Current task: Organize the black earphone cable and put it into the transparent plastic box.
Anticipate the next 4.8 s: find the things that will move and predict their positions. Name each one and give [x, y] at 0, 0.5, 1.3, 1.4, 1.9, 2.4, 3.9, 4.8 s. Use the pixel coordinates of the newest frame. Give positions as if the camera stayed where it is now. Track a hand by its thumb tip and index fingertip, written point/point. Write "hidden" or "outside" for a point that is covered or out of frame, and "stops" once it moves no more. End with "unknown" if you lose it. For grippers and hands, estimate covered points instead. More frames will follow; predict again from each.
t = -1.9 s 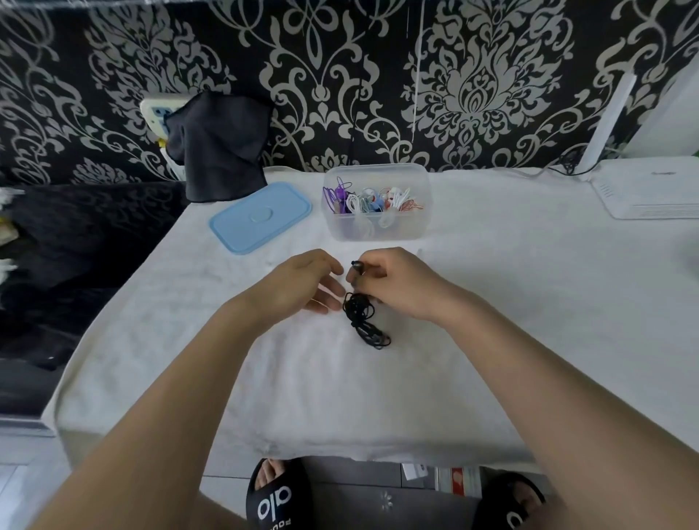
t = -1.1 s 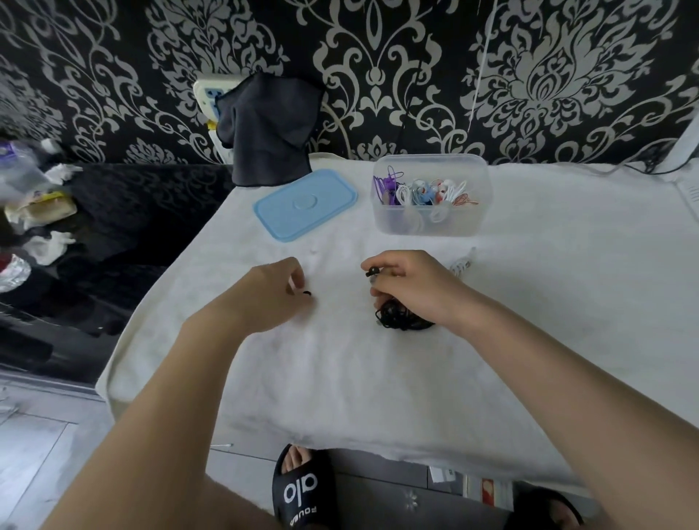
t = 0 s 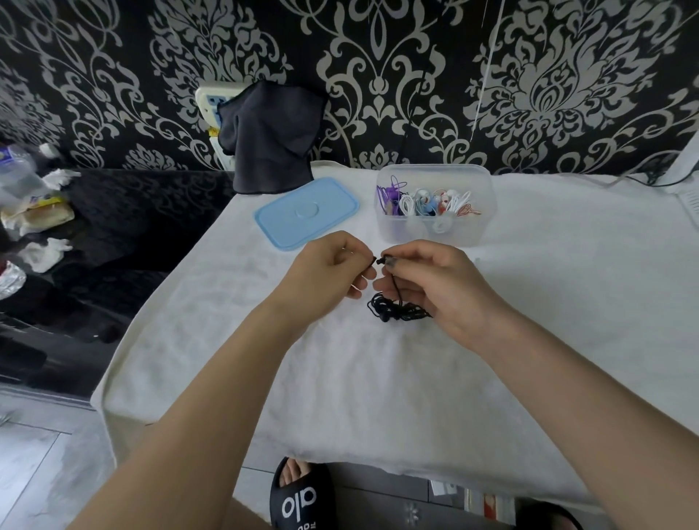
black earphone cable: [395, 307] [408, 300] [408, 300] [407, 300] [414, 304] [411, 302] [404, 308] [403, 312]
left hand: [362, 256]/[370, 263] [368, 244]/[376, 250] [379, 250]/[385, 250] [380, 248]/[388, 246] [384, 246]/[394, 239] [385, 242]/[396, 234] [381, 238]/[382, 242] [382, 249]/[385, 238]
right hand: [391, 266]/[383, 260] [402, 248]/[393, 245] [405, 245]/[396, 244] [403, 245]/[394, 244] [404, 242]/[406, 241] [403, 236]/[408, 240] [398, 238]/[397, 242] [398, 239]/[392, 243]

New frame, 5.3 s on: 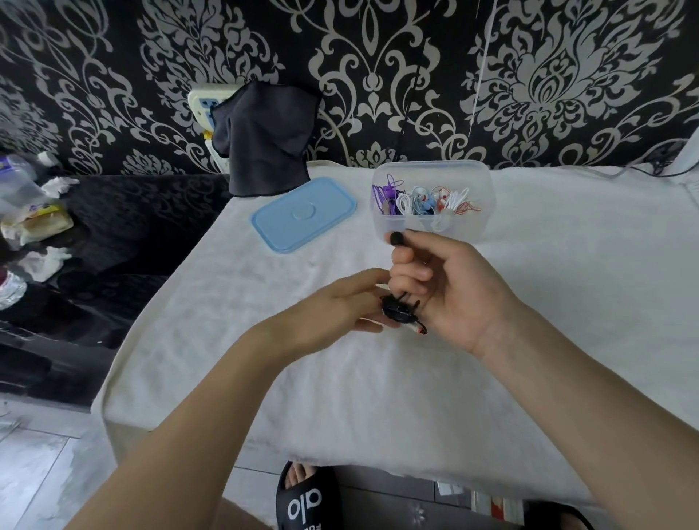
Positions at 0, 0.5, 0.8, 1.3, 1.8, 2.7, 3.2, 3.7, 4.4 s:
black earphone cable: [401, 309] [397, 305] [395, 315] [376, 311] [370, 311] [387, 306] [390, 300] [394, 294] [397, 294]
left hand: [378, 298]/[404, 292] [365, 287]/[385, 282] [363, 302]/[396, 294] [364, 283]/[366, 289] [359, 249]/[342, 279] [302, 311]/[306, 309] [347, 266]/[352, 259] [363, 262]/[366, 250] [367, 259]/[371, 247]
right hand: [397, 234]/[387, 238] [402, 242]/[392, 244] [400, 255]/[387, 241] [397, 280]/[394, 252] [365, 276]/[365, 263] [377, 267]/[368, 263] [382, 257]/[375, 254] [389, 251]/[383, 250] [389, 251]/[384, 250]

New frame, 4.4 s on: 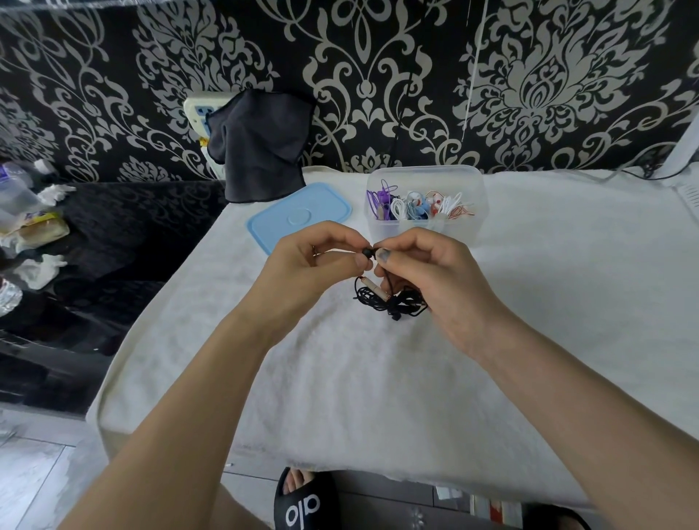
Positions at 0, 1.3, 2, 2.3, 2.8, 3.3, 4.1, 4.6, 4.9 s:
black earphone cable: [391, 299] [380, 315] [381, 312] [381, 314] [378, 317] [383, 310] [402, 273] stops
left hand: [361, 265]/[365, 253] [358, 266]/[354, 269] [368, 261]/[365, 262] [373, 266]/[369, 262] [374, 270]/[369, 264] [376, 260]/[377, 248] [407, 312]/[406, 283] [383, 267]/[387, 281] [388, 242]/[393, 252]
right hand: [383, 257]/[378, 256] [375, 273]/[375, 271] [381, 260]/[382, 263] [384, 262]/[374, 259] [380, 262]/[373, 261] [382, 255]/[362, 249] [413, 228]/[412, 218] [412, 232]/[411, 220] [407, 243]/[400, 239]

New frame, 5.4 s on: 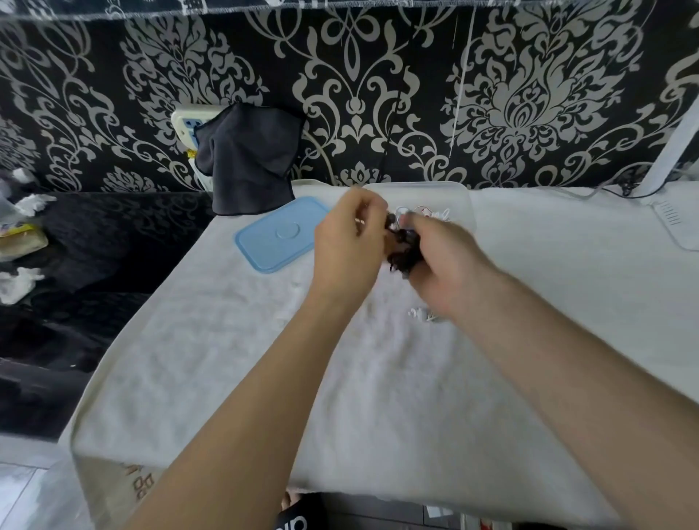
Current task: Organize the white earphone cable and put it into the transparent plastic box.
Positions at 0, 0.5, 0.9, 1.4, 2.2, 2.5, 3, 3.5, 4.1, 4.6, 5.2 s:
black earphone cable: [404, 249] [410, 220] stops
white earphone cable: [424, 314] [424, 314] [424, 314] [401, 308] [382, 312] [379, 309] [380, 311] [378, 316] [369, 322] [367, 313] [360, 314]
left hand: [375, 207]/[385, 216] [373, 225]/[378, 214] [333, 261]/[326, 240] [290, 317]/[280, 315] [357, 313]/[365, 320] [347, 312]/[363, 310] [349, 306]/[361, 309] [361, 309]/[363, 313] [349, 309]/[354, 317] [349, 352]/[355, 344] [344, 305]/[345, 299]
right hand: [400, 223]/[394, 225] [398, 178]/[399, 190] [430, 249]/[434, 252] [389, 309]/[392, 305] [375, 332]/[371, 311] [370, 328]/[371, 312] [365, 322]/[369, 312] [367, 327]/[369, 318] [361, 331]/[363, 308] [364, 294]/[367, 296] [364, 288]/[361, 289]

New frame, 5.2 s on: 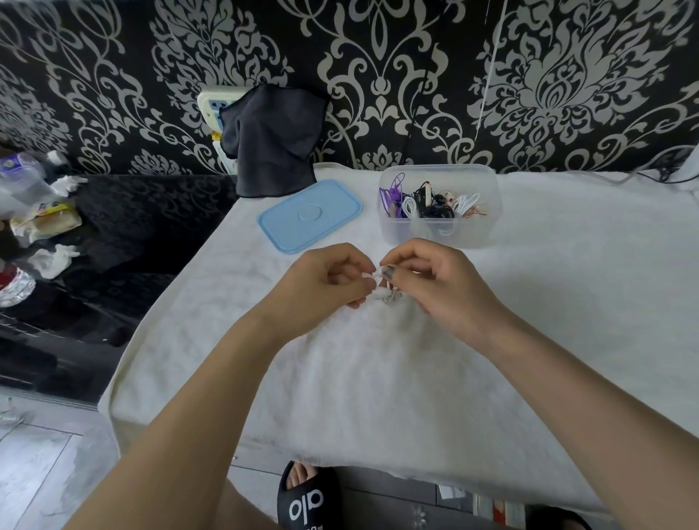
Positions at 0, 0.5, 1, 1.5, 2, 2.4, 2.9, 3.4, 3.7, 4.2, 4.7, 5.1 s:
white earphone cable: [389, 290] [386, 289] [391, 297] [390, 307] [388, 310] [379, 304] [379, 294] [368, 298] [367, 300] [373, 299] [378, 292] [380, 289]
left hand: [368, 285]/[369, 278] [364, 288]/[376, 275] [369, 283]/[373, 271] [373, 282]/[376, 271] [377, 278]/[377, 269] [365, 261]/[371, 263] [374, 278]/[376, 271] [337, 262]/[346, 265] [295, 282]/[299, 269] [309, 267]/[312, 268] [345, 273]/[358, 267] [353, 281]/[363, 269]
right hand: [389, 268]/[385, 269] [387, 266]/[385, 267] [389, 267]/[390, 274] [388, 271]/[397, 272] [393, 270]/[404, 272] [383, 268]/[393, 270] [380, 266]/[386, 259] [368, 274]/[367, 265] [368, 271]/[363, 267] [376, 271]/[365, 262] [382, 262]/[372, 254] [375, 263]/[371, 256]

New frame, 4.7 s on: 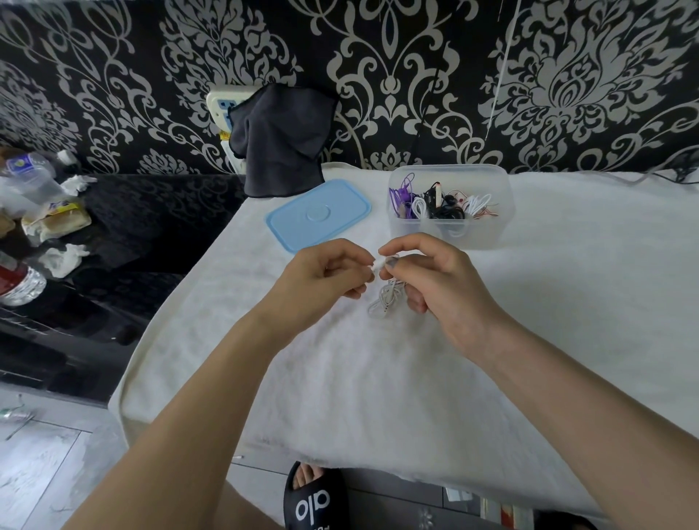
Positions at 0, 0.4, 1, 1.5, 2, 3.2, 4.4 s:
white earphone cable: [389, 294] [391, 290] [393, 290] [394, 288] [396, 289] [408, 304] [403, 284]
left hand: [355, 275]/[368, 268] [363, 282]/[373, 270] [362, 279]/[374, 269] [367, 271]/[372, 258] [376, 263]/[383, 250] [391, 259]/[384, 255] [392, 249]/[392, 245]
right hand: [393, 264]/[383, 256] [386, 265]/[382, 257] [393, 263]/[388, 258] [397, 256]/[395, 252] [397, 254]/[393, 251] [400, 260]/[395, 261] [407, 249]/[399, 245]

